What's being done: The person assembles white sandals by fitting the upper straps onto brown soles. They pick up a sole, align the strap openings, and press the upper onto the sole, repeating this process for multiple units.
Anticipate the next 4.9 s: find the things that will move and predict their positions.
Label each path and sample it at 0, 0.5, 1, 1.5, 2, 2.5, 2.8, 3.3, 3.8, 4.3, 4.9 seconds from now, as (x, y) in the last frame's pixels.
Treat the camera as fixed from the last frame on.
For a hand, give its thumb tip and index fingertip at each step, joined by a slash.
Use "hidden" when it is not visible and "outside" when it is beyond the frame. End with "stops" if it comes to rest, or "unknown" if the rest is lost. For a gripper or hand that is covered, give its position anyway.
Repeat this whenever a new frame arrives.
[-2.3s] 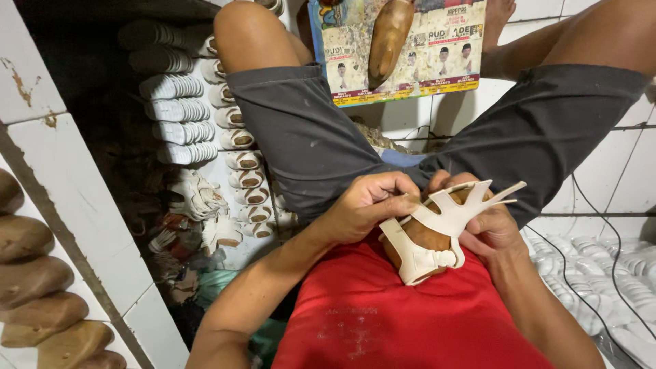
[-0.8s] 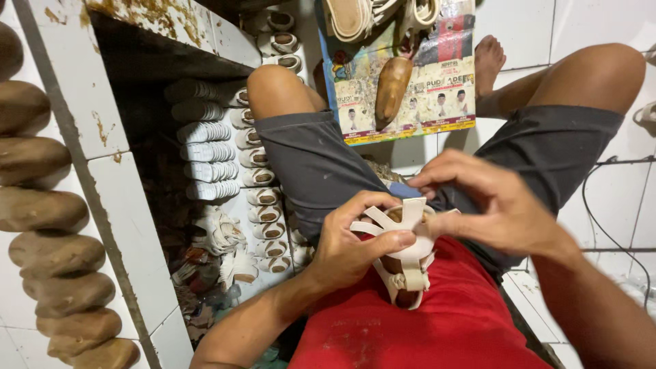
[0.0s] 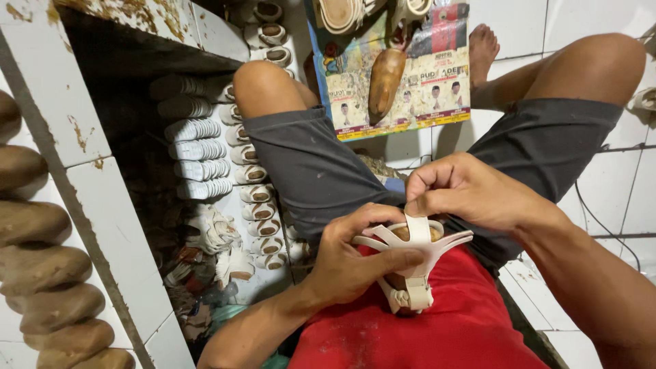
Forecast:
white sandal on a wooden last: (410, 260) (408, 265) (404, 266) (409, 273) (408, 279) (385, 265) (384, 268) (394, 276) (395, 262) (407, 288) (425, 262)
left hand: (414, 259)/(404, 227) (409, 265)/(400, 231) (406, 269)/(397, 233) (406, 282)/(398, 244) (409, 278)/(400, 239) (372, 252)/(372, 225) (365, 256)/(364, 225) (386, 276)/(383, 234) (389, 253)/(388, 221) (403, 296)/(405, 256) (421, 265)/(409, 233)
right hand: (417, 206)/(416, 214) (411, 213)/(410, 219) (431, 238)/(420, 216) (437, 253)/(419, 238) (443, 266)/(418, 246) (416, 234)/(407, 228) (409, 232)/(403, 234) (410, 246)/(356, 199) (421, 214)/(420, 222) (427, 265)/(384, 221) (447, 258)/(447, 186)

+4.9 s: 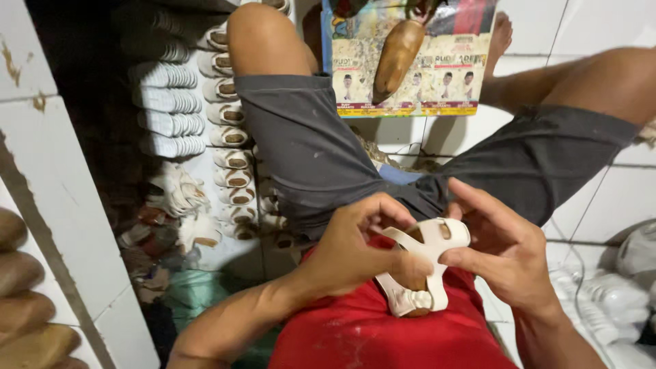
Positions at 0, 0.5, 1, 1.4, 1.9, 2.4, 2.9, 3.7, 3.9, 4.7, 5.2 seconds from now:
white sandal on a wooden last: (422, 262) (428, 272) (420, 268) (415, 271) (422, 296) (394, 182) (424, 148) (451, 123) (467, 82) (304, 90) (308, 102)
left hand: (421, 266)/(410, 230) (417, 242)/(423, 233) (410, 236)/(424, 212) (412, 233)/(413, 234) (418, 277)/(448, 235) (388, 177)/(398, 157) (416, 139)/(420, 123) (452, 173)/(439, 113) (462, 137)/(443, 107) (312, 106)/(301, 90) (314, 109)/(305, 97)
right hand: (444, 260)/(455, 184) (462, 276)/(467, 175) (446, 268)/(460, 168) (433, 274)/(456, 160) (435, 319)/(467, 197) (415, 246)/(463, 158) (440, 185)/(475, 146) (466, 165)/(502, 131) (503, 130)/(490, 117) (324, 106)/(315, 83) (316, 94)/(326, 83)

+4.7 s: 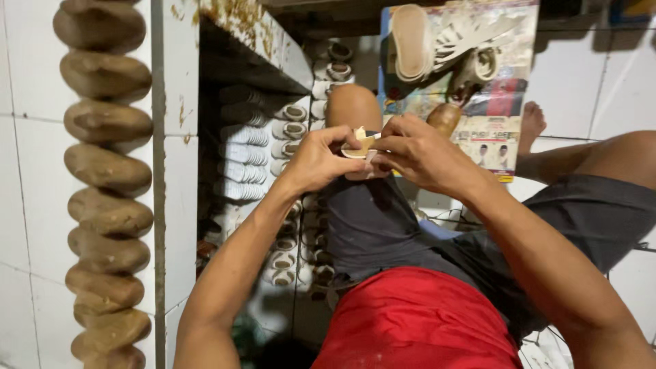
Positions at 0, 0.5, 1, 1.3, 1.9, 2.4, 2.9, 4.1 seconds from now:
white sandal on a wooden last: (363, 152) (364, 161) (368, 162) (367, 164) (377, 183) (390, 193) (386, 192) (429, 152)
left hand: (367, 165)/(360, 152) (369, 167)/(362, 158) (365, 165)/(363, 155) (367, 168)/(362, 158) (369, 201)/(367, 174) (368, 209)/(361, 199) (369, 214)/(358, 201) (383, 179)/(429, 172)
right hand: (378, 164)/(372, 147) (372, 155)/(380, 148) (375, 157)/(376, 144) (371, 161)/(380, 151) (374, 201)/(384, 156) (382, 181)/(378, 166) (377, 174)/(370, 162) (421, 123)/(419, 127)

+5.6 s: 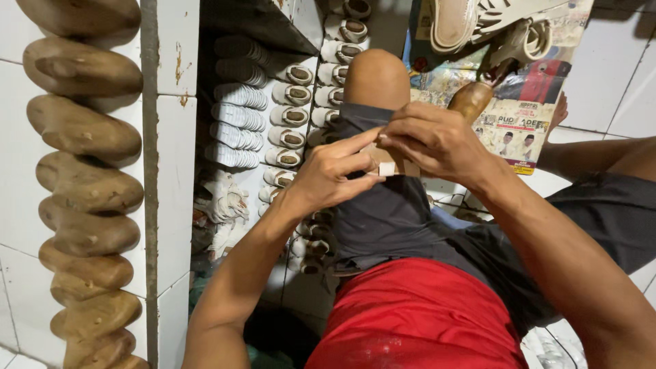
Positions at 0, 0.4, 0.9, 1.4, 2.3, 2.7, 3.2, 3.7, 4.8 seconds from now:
white sandal on a wooden last: (394, 161) (391, 170) (407, 172) (522, 120) (513, 120) (488, 128) (476, 141) (522, 172) (485, 273)
left hand: (376, 179)/(364, 169) (377, 188)/(369, 177) (380, 187)/(387, 160) (462, 172)/(438, 106) (449, 68)/(503, 79) (437, 82)/(481, 95) (434, 99)/(474, 113) (487, 152)/(493, 113) (467, 276)/(459, 228)
right hand: (387, 146)/(385, 134) (401, 183)/(391, 169) (401, 167)/(392, 133) (497, 155)/(480, 116) (585, 176)/(602, 132) (503, 190)/(501, 166) (481, 194)/(482, 172) (510, 200)/(525, 186) (473, 277)/(486, 228)

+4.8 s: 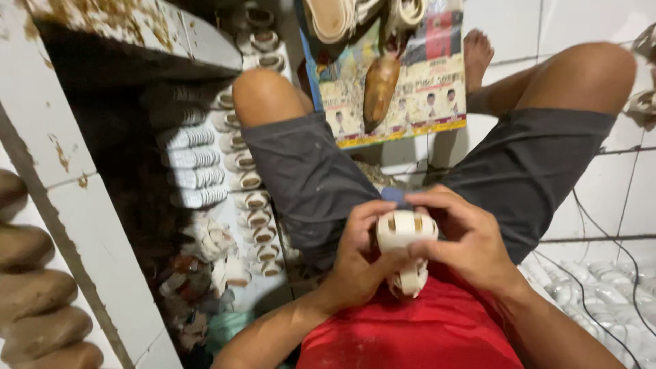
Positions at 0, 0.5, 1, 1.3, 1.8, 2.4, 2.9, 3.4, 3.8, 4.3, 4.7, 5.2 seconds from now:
white sandal on a wooden last: (406, 249) (418, 290) (425, 292) (389, 190) (255, 288) (289, 290) (267, 305) (267, 305) hidden hidden hidden hidden
glossy brown wooden shoe last: (379, 90) (379, 90) (379, 90) (379, 90) (379, 90) (374, 87) (369, 85) (426, 81) (428, 75) (395, 76) (411, 88) (365, 84)
tan insole with white edge: (327, 14) (327, 14) (327, 14) (327, 14) (327, 14) (327, 14) (327, 14) outside outside (348, 46) (385, 40) (344, 42)
left hand: (401, 253)/(388, 208) (414, 316)/(420, 272) (418, 310)/(418, 277) (416, 243)/(354, 162) (261, 277)/(256, 274) (302, 288)/(301, 291) (226, 212)/(217, 211) outside outside (354, 79)/(339, 51) (435, 138)/(366, 37) (388, 124)/(328, 50)
right hand: (413, 249)/(411, 200) (431, 307)/(433, 271) (443, 299)/(447, 264) (426, 174)/(425, 152) (455, 107)/(447, 95) (428, 116)/(428, 102) (349, 100)/(372, 38) (429, 81)/(421, 74) (431, 77)/(422, 63) (402, 112)/(418, 64) (422, 128)/(454, 80) (400, 128)/(413, 74)

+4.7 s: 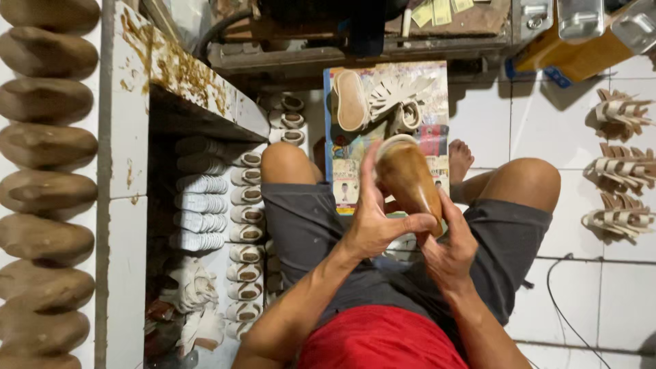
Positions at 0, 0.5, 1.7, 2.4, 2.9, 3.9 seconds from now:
glossy brown wooden shoe last: (410, 184) (375, 175) (413, 140) (427, 191) (412, 192) (397, 194)
tan insole with white edge: (394, 149) (364, 143) hidden (416, 147) (402, 149) hidden
white strappy sandal upper: (396, 95) (396, 95) (549, 117) (464, 184) (435, 176) (383, 163)
left hand: (425, 224)/(381, 145) (390, 208)/(351, 147) (430, 170)/(420, 99) (436, 249)/(407, 147) (423, 238)/(392, 147) (400, 209)/(402, 198)
right hand: (416, 216)/(442, 185) (398, 213)/(412, 175) (528, 142)/(537, 144) (429, 220)/(458, 197) (409, 229)/(439, 203) (409, 220)/(424, 219)

